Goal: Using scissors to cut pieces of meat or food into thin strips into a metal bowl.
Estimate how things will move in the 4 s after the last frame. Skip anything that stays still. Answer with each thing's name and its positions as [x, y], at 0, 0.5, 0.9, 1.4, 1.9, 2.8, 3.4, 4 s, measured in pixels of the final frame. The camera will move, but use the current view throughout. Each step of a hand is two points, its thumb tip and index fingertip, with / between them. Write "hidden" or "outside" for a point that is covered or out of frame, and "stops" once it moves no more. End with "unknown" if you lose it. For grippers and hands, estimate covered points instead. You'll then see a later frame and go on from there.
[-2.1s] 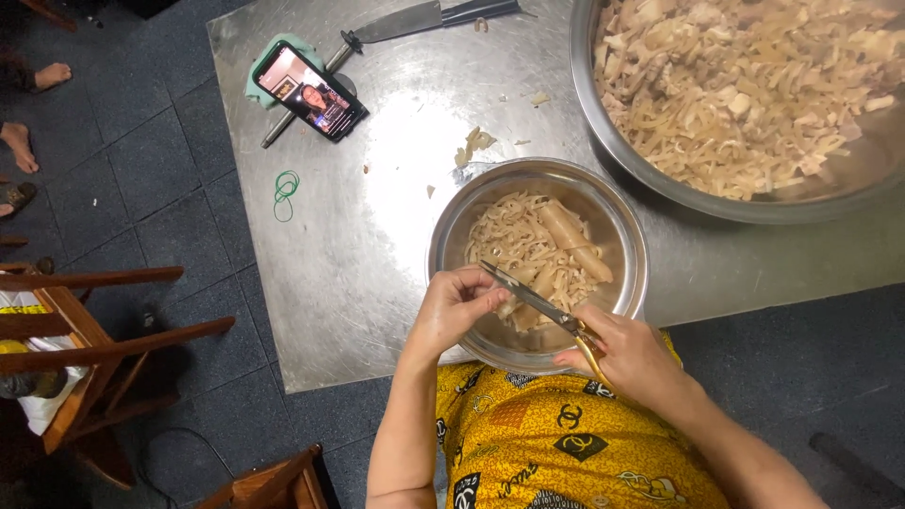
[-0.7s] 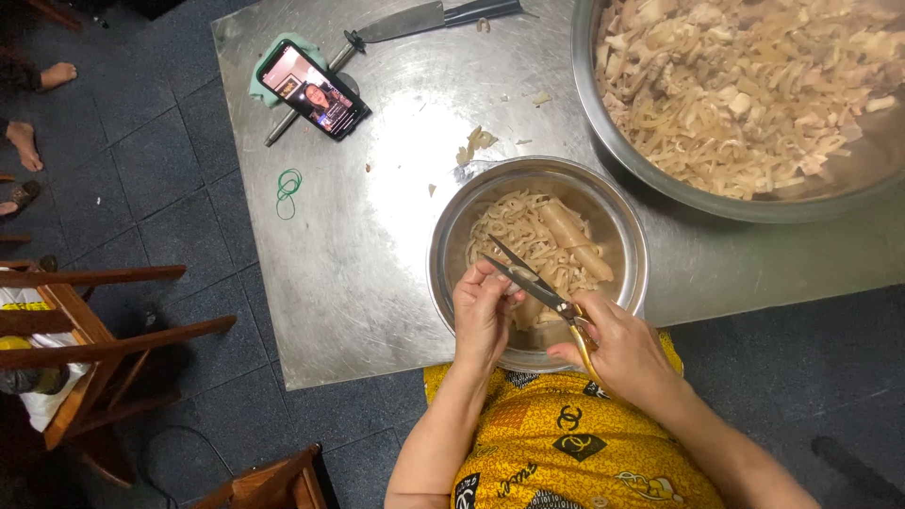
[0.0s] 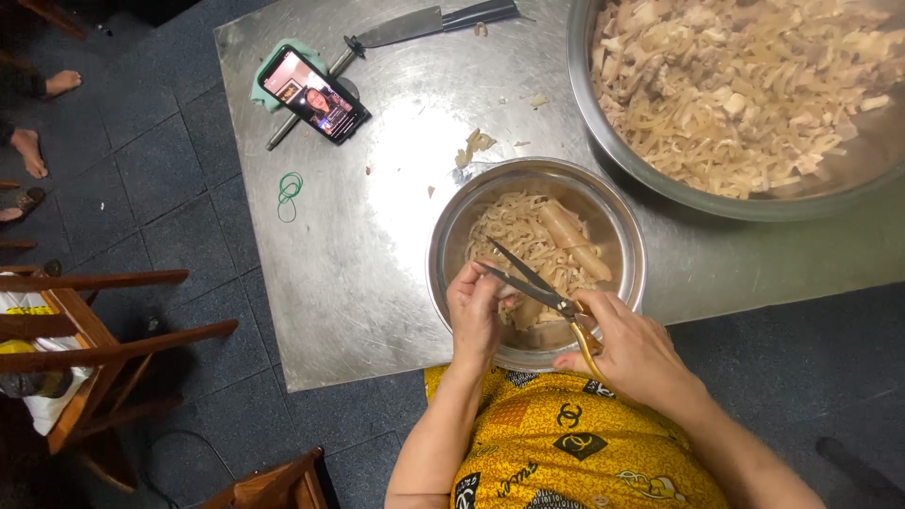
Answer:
thin pale slice of food: [506, 288] [513, 293] [519, 289] [509, 286] [509, 288] [507, 287] [504, 284] [495, 273]
left hand: [503, 275]/[502, 274] [512, 287]/[507, 287] [514, 282]/[509, 280] [514, 285]/[512, 272] [500, 283]/[512, 281] [503, 280]/[508, 277] [493, 276]/[504, 274] [488, 265]/[484, 260]
right hand: [549, 362]/[572, 299] [547, 347]/[568, 300] [552, 346]/[567, 316] [553, 361]/[574, 306] [559, 359]/[573, 325] [552, 366]/[571, 309] [555, 352]/[570, 317] [562, 367]/[582, 307]

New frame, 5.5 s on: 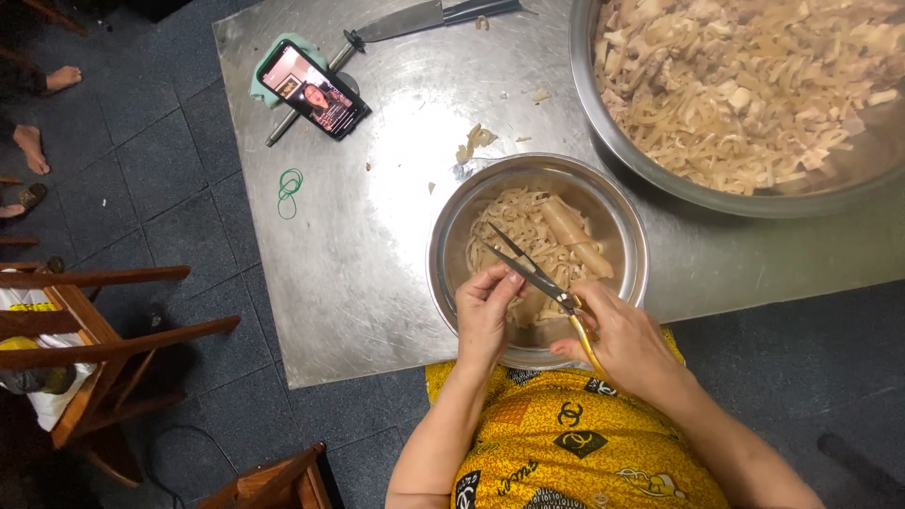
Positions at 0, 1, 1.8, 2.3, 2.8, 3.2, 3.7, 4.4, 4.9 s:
gold-handled scissors: [563, 298] [538, 299] [543, 301] [543, 303] [584, 284] [608, 250] [606, 237] [605, 226] [605, 222]
thin pale slice of food: [519, 274] [494, 280] [487, 283] [482, 275] [479, 276] [491, 279] [456, 146] hidden hidden
left hand: [520, 271]/[522, 267] [490, 280]/[497, 278] [487, 278]/[495, 274] [486, 280]/[496, 286] [474, 270]/[480, 269] [481, 278]/[496, 266] [465, 153]/[449, 134] [472, 164]/[474, 157] [482, 177]/[484, 140]
right hand: [549, 346]/[569, 294] [521, 352]/[545, 291] [520, 349]/[551, 291] [526, 338]/[548, 300] [568, 342]/[586, 278] [579, 275]/[599, 234] [578, 259]/[598, 228] [584, 259]/[593, 228] [584, 252]/[597, 223]

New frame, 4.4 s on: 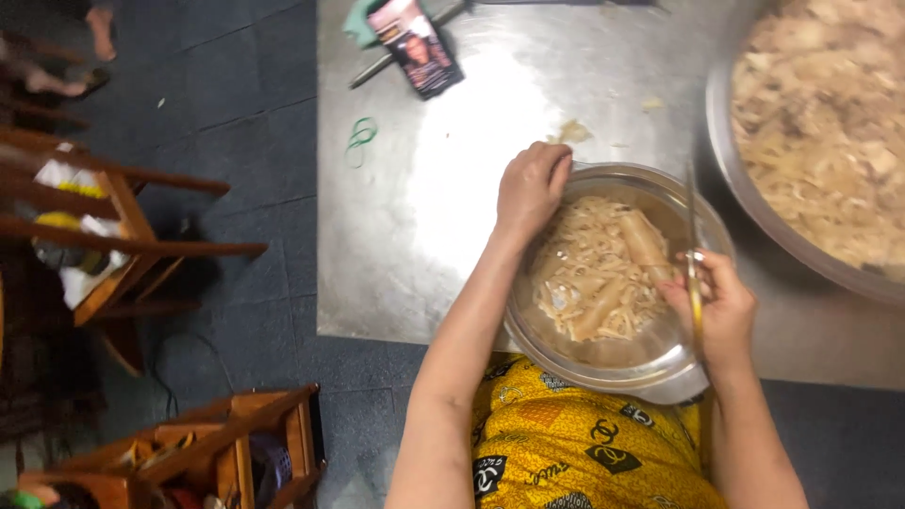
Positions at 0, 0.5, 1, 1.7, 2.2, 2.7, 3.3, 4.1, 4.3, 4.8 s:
gold-handled scissors: [693, 262] [692, 257] [695, 254] [687, 255] [700, 280] [632, 313] [623, 310] [635, 205] [661, 202] [634, 223]
thin pale slice of food: hidden hidden hidden hidden [575, 236] [544, 256] [551, 274] [592, 175] [580, 174] [562, 192]
left hand: [567, 160]/[568, 153] [572, 176]/[591, 139] [583, 299]/[588, 312] [598, 288]/[597, 289] [583, 261]/[582, 226] [557, 256]/[545, 240] [567, 279]/[564, 264] [592, 172]/[592, 168] [576, 170]/[575, 163] [552, 185]/[556, 177]
right hand: [658, 289]/[679, 259] [659, 281]/[683, 255] [667, 279]/[688, 253] [661, 278]/[679, 249] [667, 295]/[682, 276] [603, 368]/[638, 307] [600, 344]/[637, 295] [612, 240]/[642, 213] [628, 235]/[659, 204] [603, 274]/[649, 216]

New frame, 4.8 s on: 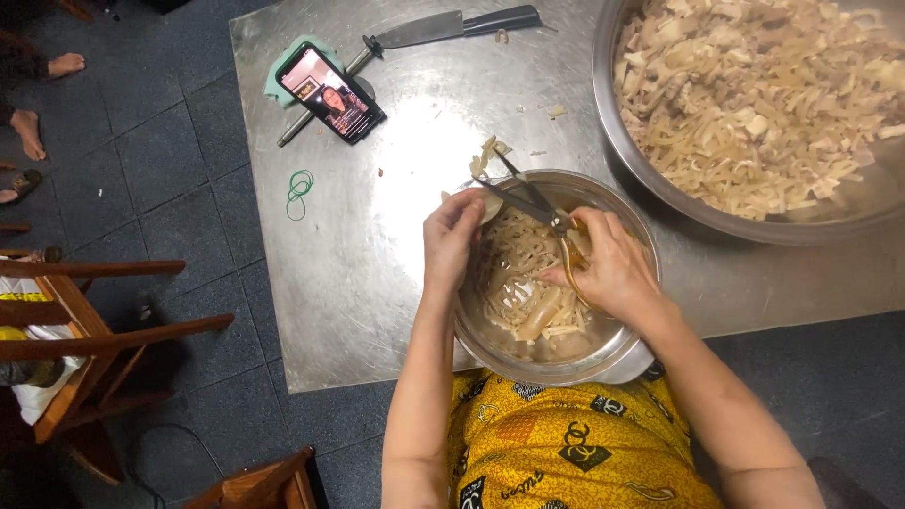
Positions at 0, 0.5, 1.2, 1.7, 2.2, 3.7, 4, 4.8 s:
gold-handled scissors: [559, 222] [556, 188] [561, 292] [561, 301] [559, 299] [572, 310] stops
thin pale slice of food: [489, 206] [493, 227] [494, 255] [505, 264] [502, 262] [512, 270] stops
left hand: [478, 202]/[481, 193] [485, 223]/[484, 217] [500, 247]/[504, 247] [509, 268]/[513, 263] [507, 263]/[514, 263] [518, 276]/[518, 269] [521, 270]/[519, 253] [517, 274]/[520, 263]
right hand: [541, 274]/[570, 212] [604, 171]/[539, 211] [538, 356]/[566, 283] [550, 356]/[566, 299] [543, 344]/[560, 294] [559, 349]/[574, 313] stops

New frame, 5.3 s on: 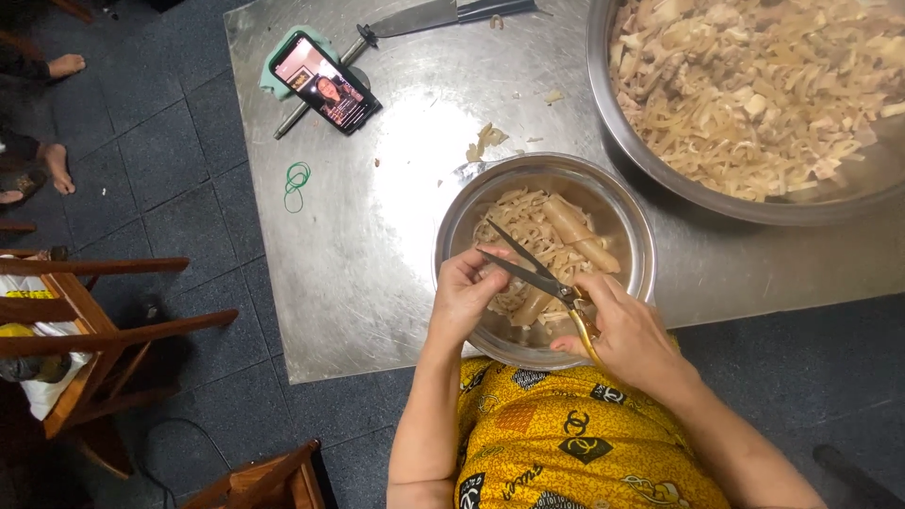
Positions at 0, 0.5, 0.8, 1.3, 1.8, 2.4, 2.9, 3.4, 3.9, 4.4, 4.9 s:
thin pale slice of food: [503, 263] [501, 257] [491, 258] [490, 254] [488, 252] [488, 256] [486, 258] [486, 257] [493, 256] [486, 257] [483, 255]
left hand: [515, 271]/[511, 252] [507, 260]/[507, 244] [502, 256]/[496, 239] [505, 263]/[484, 236] [502, 258]/[483, 231] [499, 264]/[472, 230] [504, 263]/[478, 231] [512, 265]/[484, 233] [490, 252]/[478, 238] [499, 260]/[478, 240] [494, 259]/[469, 239]
right hand: [546, 345]/[569, 285] [559, 331]/[572, 299] [549, 355]/[573, 285] [552, 337]/[567, 300] [547, 357]/[570, 286] [551, 337]/[566, 305] [542, 357]/[563, 291] [540, 334]/[562, 290] [552, 334]/[569, 298] [533, 343]/[559, 285] [546, 334]/[562, 298]

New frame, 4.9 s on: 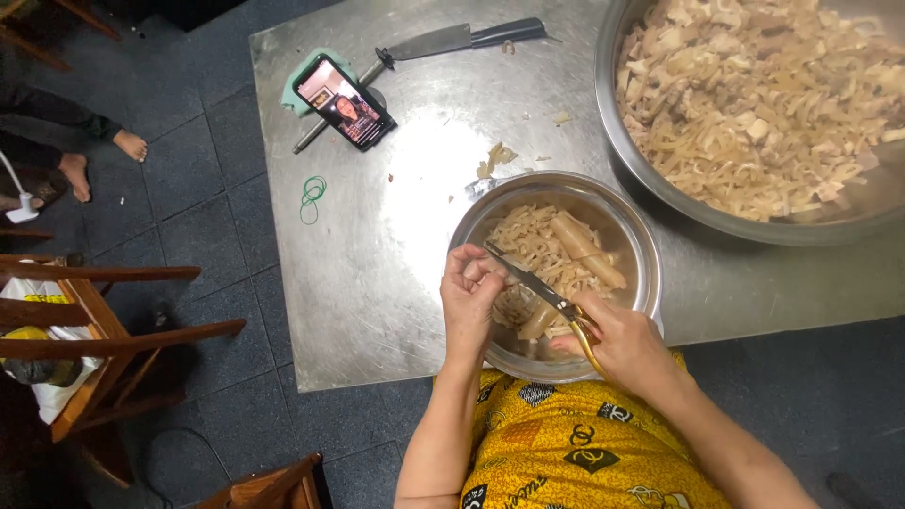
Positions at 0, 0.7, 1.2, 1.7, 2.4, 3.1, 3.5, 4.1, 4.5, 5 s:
gold-handled scissors: [566, 308] [573, 314] [573, 319] [571, 318] [559, 316] [567, 317] [560, 309] [571, 315] [566, 327] [561, 322]
thin pale slice of food: [492, 267] [495, 280] [504, 287] [500, 281] [492, 283] [488, 280] [489, 280] [484, 279] [492, 288] [487, 273]
left hand: [503, 272]/[479, 252] [518, 286]/[495, 256] [527, 293]/[513, 277] [510, 287]/[501, 276] [511, 299]/[479, 262] [507, 282]/[481, 254] [507, 291]/[482, 260] [498, 282]/[471, 256] [512, 292]/[488, 265] [502, 280]/[480, 255]
right hand: [553, 346]/[569, 311] [555, 362]/[580, 305] [560, 357]/[582, 313] [555, 353]/[571, 323] [544, 364]/[567, 311] [547, 368]/[575, 306] [543, 348]/[566, 303] [558, 360]/[577, 327] [540, 369]/[575, 314] [541, 352]/[563, 326]

